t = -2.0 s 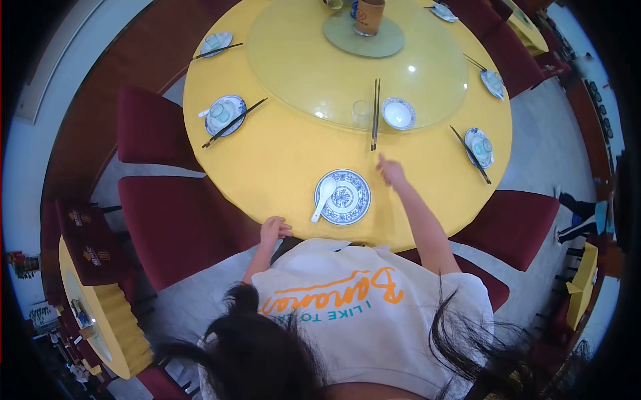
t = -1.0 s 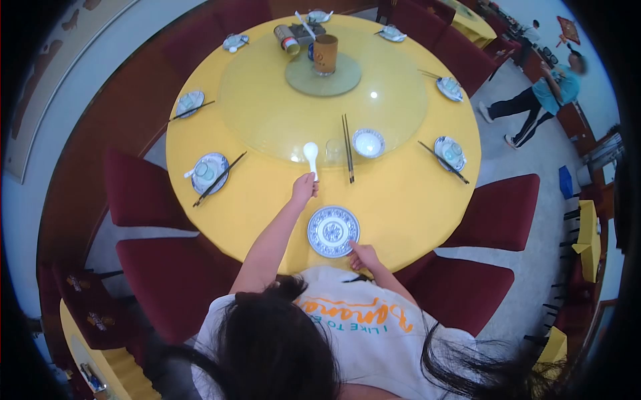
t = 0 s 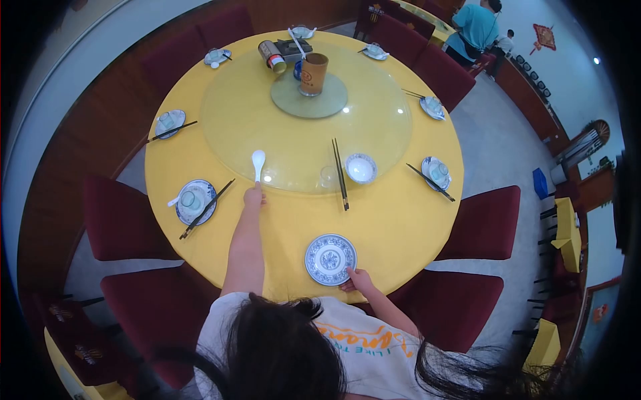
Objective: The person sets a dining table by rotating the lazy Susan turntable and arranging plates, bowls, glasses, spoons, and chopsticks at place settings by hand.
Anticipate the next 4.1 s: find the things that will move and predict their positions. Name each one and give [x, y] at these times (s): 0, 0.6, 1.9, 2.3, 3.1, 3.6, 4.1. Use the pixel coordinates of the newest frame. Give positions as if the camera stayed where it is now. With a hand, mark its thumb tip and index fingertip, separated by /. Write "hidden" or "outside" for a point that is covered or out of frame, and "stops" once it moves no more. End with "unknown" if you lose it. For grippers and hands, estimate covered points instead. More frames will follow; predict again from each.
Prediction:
blue-and-white patterned plate: [330, 260] [289, 197] [288, 163] stops
clear drinking glass: [190, 200] [190, 200] [188, 200] [195, 197] [324, 152] [326, 158] hidden
left hand: [258, 181]/[262, 191] [249, 177]/[256, 186] [190, 197]/[181, 191] [198, 200]/[189, 188] [330, 159]/[323, 142] [334, 164]/[324, 148] [341, 173]/[325, 144]
right hand: [348, 267]/[345, 278] [305, 211]/[299, 220] [327, 273]/[323, 276] [330, 276]/[327, 279] [337, 285]/[331, 285] stops

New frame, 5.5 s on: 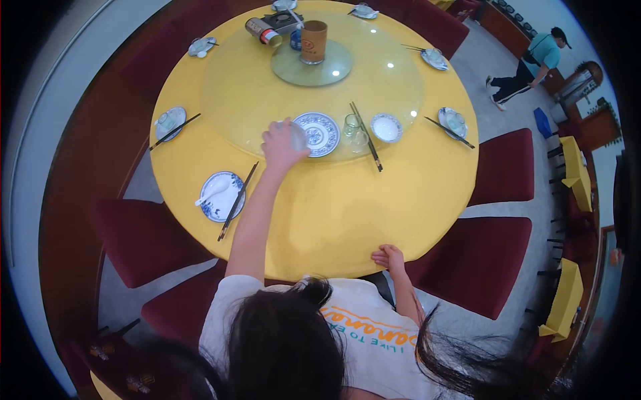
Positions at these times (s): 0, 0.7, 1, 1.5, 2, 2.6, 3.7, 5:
small white bowl: [289, 139] [394, 123] [391, 127] [382, 123] stops
pair of dark chopsticks: [238, 201] [238, 201] [238, 201] [238, 201] [240, 195] [312, 161] [387, 176] [376, 153]
left hand: [304, 152]/[287, 121] [402, 138]/[399, 109] [400, 142]/[395, 114] [406, 130]/[398, 100] [238, 212]/[228, 207] [297, 195]/[296, 192] [326, 263]/[302, 233] unknown
right hand: [386, 245]/[381, 247] [388, 249]/[382, 249] [388, 248]/[382, 249] [388, 247]/[382, 249] [386, 246]/[382, 248] [374, 242]/[371, 243] [395, 213]/[392, 220] [390, 178]/[387, 182]

